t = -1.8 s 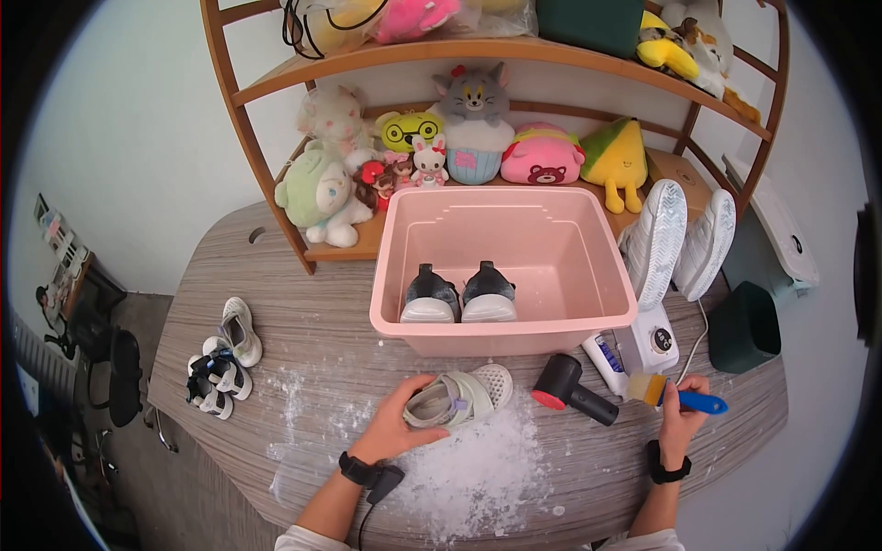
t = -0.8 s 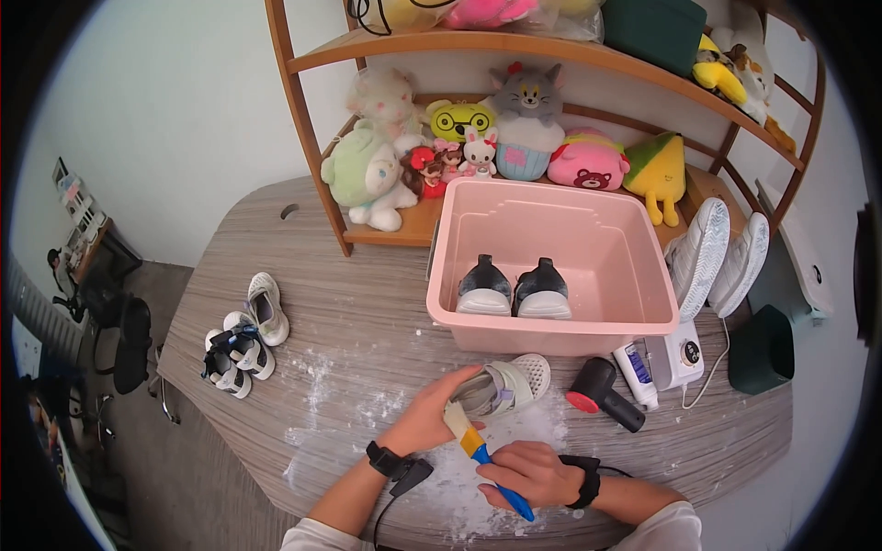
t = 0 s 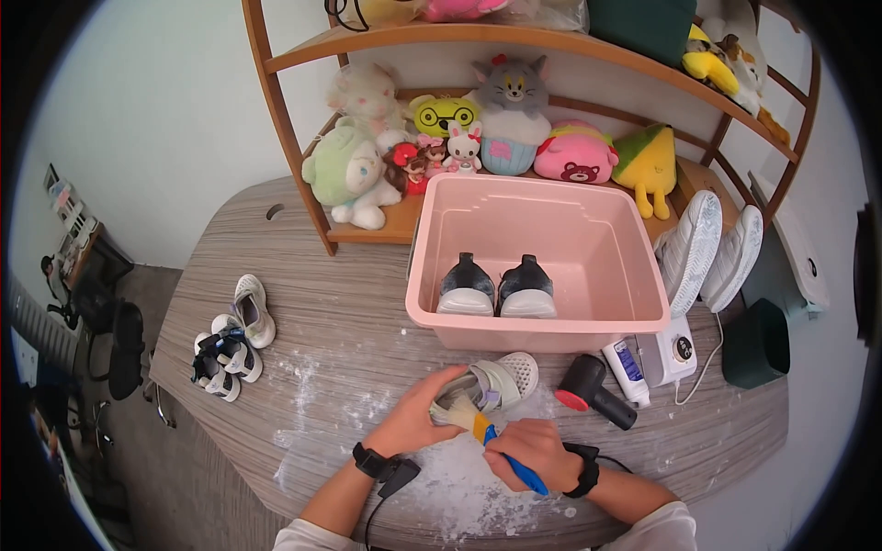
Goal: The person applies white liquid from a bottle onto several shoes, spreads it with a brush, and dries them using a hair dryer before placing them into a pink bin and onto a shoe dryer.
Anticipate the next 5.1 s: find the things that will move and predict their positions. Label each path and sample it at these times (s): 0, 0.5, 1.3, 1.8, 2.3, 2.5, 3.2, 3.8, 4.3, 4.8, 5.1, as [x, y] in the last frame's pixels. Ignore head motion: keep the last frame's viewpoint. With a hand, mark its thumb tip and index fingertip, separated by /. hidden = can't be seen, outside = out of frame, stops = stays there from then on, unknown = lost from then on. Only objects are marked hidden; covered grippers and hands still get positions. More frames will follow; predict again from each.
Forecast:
blue-handled paintbrush: [496, 444] [519, 434] [550, 432] [555, 396] [545, 405] [555, 396] [558, 386] [589, 392] [576, 393] [593, 390] [548, 413]
right hand: [486, 457]/[496, 451] [517, 434]/[518, 442] [543, 430]/[545, 437] [551, 392]/[555, 398] [538, 405]/[541, 411] [549, 389]/[550, 396] [546, 390]/[554, 391] [572, 376]/[580, 394] [563, 385]/[565, 397] [579, 387]/[579, 393] [538, 432]/[534, 416]

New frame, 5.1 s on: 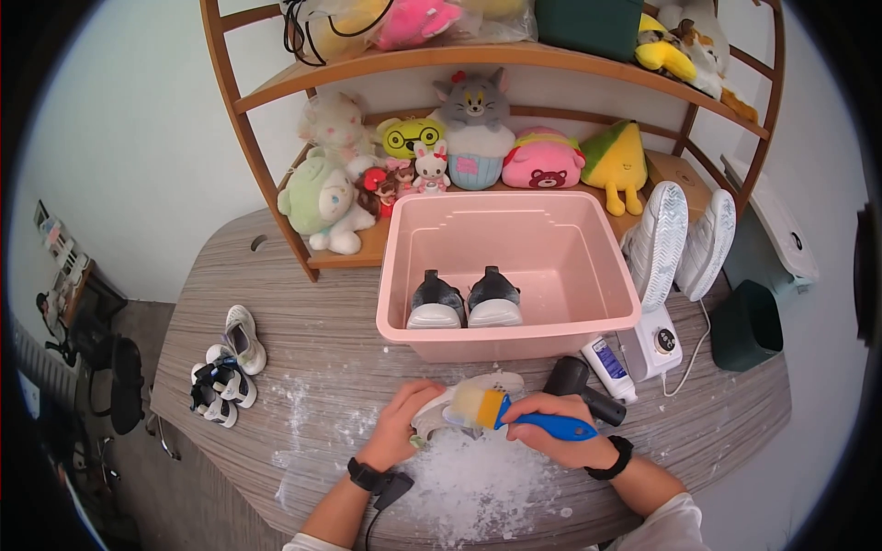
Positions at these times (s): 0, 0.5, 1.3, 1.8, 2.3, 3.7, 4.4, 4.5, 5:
blue-handled paintbrush: [521, 416] [539, 405] [516, 432] [507, 429] [555, 384] [542, 405] [527, 419] [525, 415] [559, 409]
left hand: [438, 422]/[443, 389] [439, 423]/[442, 388] [446, 432]/[449, 397] [447, 430]/[447, 394] stops
right hand: [513, 435]/[508, 419] [534, 397]/[535, 406] [505, 439]/[509, 435] [497, 443]/[499, 434] [546, 379]/[544, 385] [521, 404]/[531, 405] [512, 421]/[518, 421] [511, 423]/[518, 422] [538, 417]/[546, 415]

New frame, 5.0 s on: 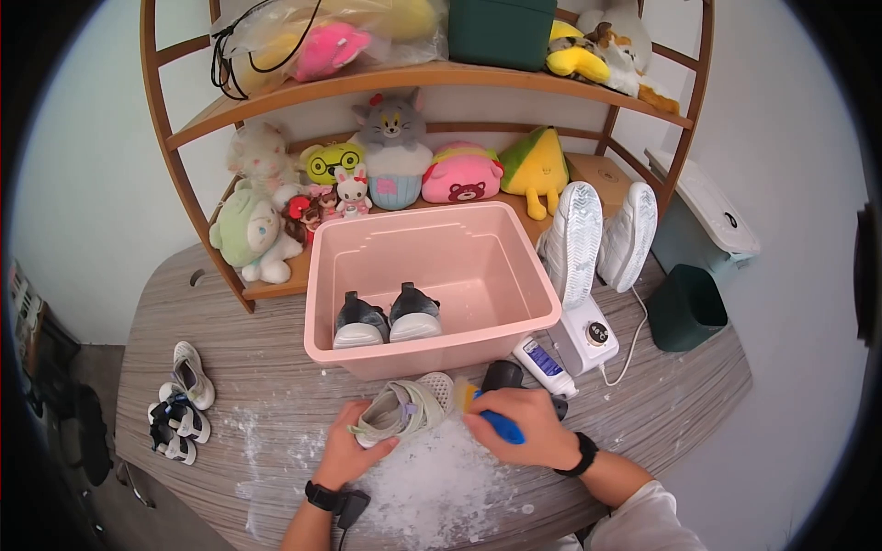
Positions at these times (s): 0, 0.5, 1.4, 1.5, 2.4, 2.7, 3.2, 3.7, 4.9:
pale green strap shoe: [405, 409] [404, 408] [405, 416] [405, 416] [412, 429] [415, 430] [414, 429] [412, 427] [410, 418]
blue-handled paintbrush: [488, 410] [632, 379] [615, 372] stops
white bottle with blue label: [546, 366] [546, 366] [546, 366] [546, 366] [571, 392] [535, 404] [525, 399] [513, 408] [494, 431]
left hand: [396, 442]/[379, 409] [394, 439]/[376, 403] [393, 442]/[369, 402] [392, 444]/[373, 409] [394, 454]/[374, 447] stops
right hand: [469, 420]/[477, 417] [622, 395]/[627, 383] [578, 391]/[584, 373] [558, 386]/[564, 366] [549, 402]/[559, 382] [515, 421]/[523, 392] [522, 409]/[530, 383] [505, 419]/[524, 400] [481, 450]/[497, 426]

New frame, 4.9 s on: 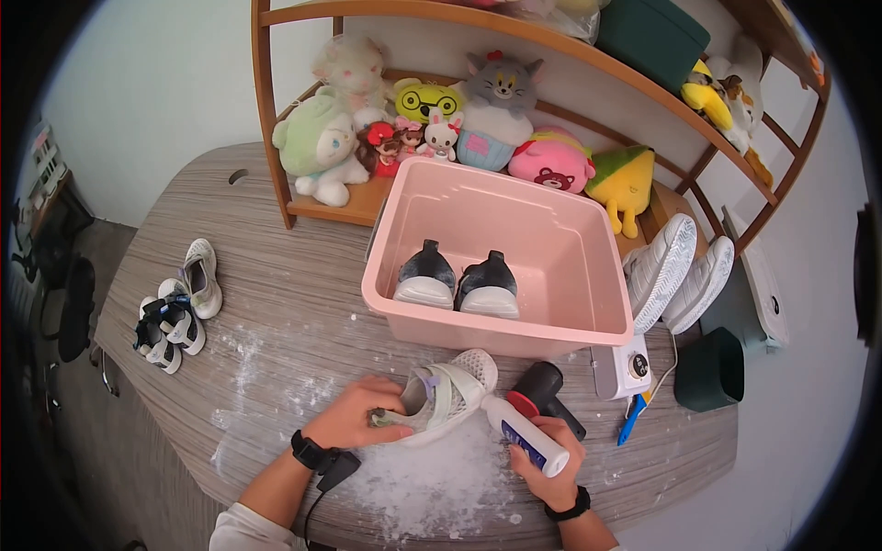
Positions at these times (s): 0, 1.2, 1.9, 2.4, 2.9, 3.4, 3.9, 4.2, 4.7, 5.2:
pale green strap shoe: [441, 397] [444, 399] [443, 400] [444, 400] [445, 401] [447, 403] [446, 401] [444, 396] [433, 436] [413, 440]
white bottle with blue label: [526, 435] [502, 463] [496, 471] [482, 483] [465, 489] [456, 494] [523, 449] [553, 427] [534, 453] [502, 479]
left hand: [411, 434]/[396, 419] [412, 444]/[405, 422] [410, 446]/[405, 423] [411, 451]/[408, 422] [412, 454]/[410, 423] [414, 436]/[405, 420] [409, 432]/[401, 416] [396, 425]/[392, 410] [391, 419]/[390, 420] [398, 407]/[405, 378]
right hand: [505, 451]/[531, 432] [481, 475]/[505, 457] [481, 480]/[502, 464] [465, 490]/[490, 474] [452, 498]/[474, 481] [458, 502]/[466, 488] [502, 462]/[527, 445] [537, 438]/[560, 418] [522, 464]/[537, 444] [492, 493]/[502, 470]

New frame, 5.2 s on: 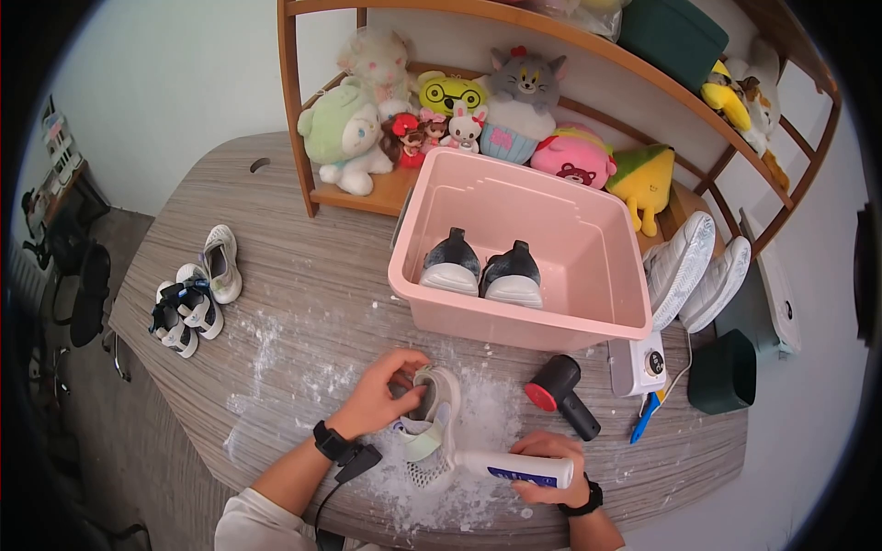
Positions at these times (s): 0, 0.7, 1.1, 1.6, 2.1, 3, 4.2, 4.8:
pale green strap shoe: [430, 428] [414, 465] [413, 462] [425, 437] [426, 435] [428, 429] [419, 419] [435, 423]
white bottle with blue label: [518, 470] [530, 433] [526, 440] [510, 459] [513, 464] [521, 465] [633, 394] [591, 390]
left hand: [416, 395]/[425, 367] [436, 433]/[454, 417] [433, 424]/[449, 409] [421, 401]/[436, 377] [416, 397]/[438, 376] [407, 392]/[426, 367] [404, 385]/[404, 363] [400, 393]/[435, 375]
right hand: [507, 485]/[518, 462] [528, 450]/[537, 427] [524, 453]/[534, 435] [500, 477]/[516, 449] [506, 479]/[518, 452] [513, 484]/[520, 457] [629, 390]/[658, 377] [592, 393]/[612, 377]

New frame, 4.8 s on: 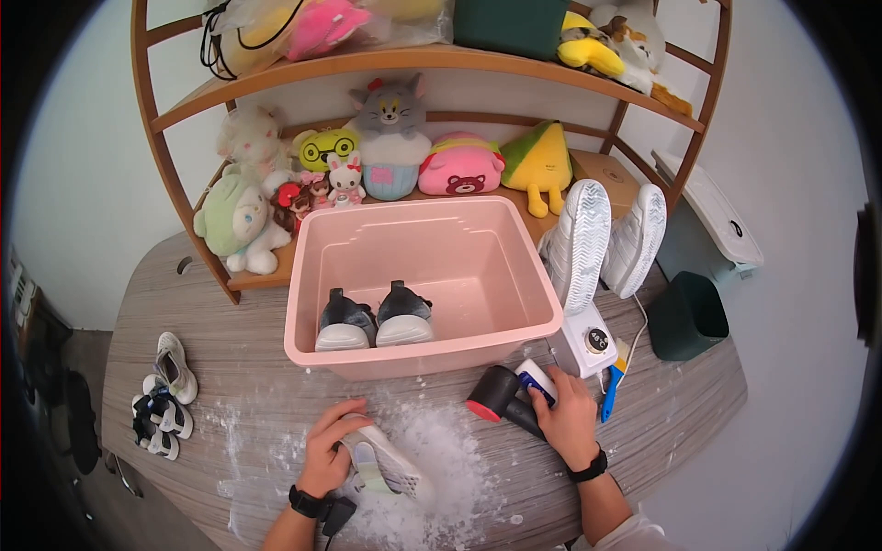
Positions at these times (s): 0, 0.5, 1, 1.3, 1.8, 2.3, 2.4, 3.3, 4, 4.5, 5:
pale green strap shoe: [384, 463] [398, 457] [406, 449] [405, 446] [404, 434] stops
black and red hair dryer: [502, 397] [502, 397] [498, 399] [496, 398] [506, 410] [524, 408] [523, 408] [502, 418] [502, 416] [497, 425] [484, 445]
left hand: [345, 444]/[368, 421] [357, 443]/[353, 409] [386, 470]/[371, 414] [392, 476]/[384, 425] [378, 453]/[367, 440] [392, 462]/[371, 453] [394, 462]/[372, 453] [395, 462]/[368, 456] [391, 475]/[375, 461] [390, 469]/[372, 457] [388, 467]/[372, 456]
right hand: [535, 392]/[551, 370] [540, 391]/[550, 371] [504, 420]/[517, 385] [492, 430]/[508, 378] [498, 440]/[518, 377] [501, 442]/[504, 411] [500, 443]/[503, 411] [481, 435]/[475, 423] [487, 427]/[477, 424] [472, 451]/[468, 435] [457, 477]/[457, 451]

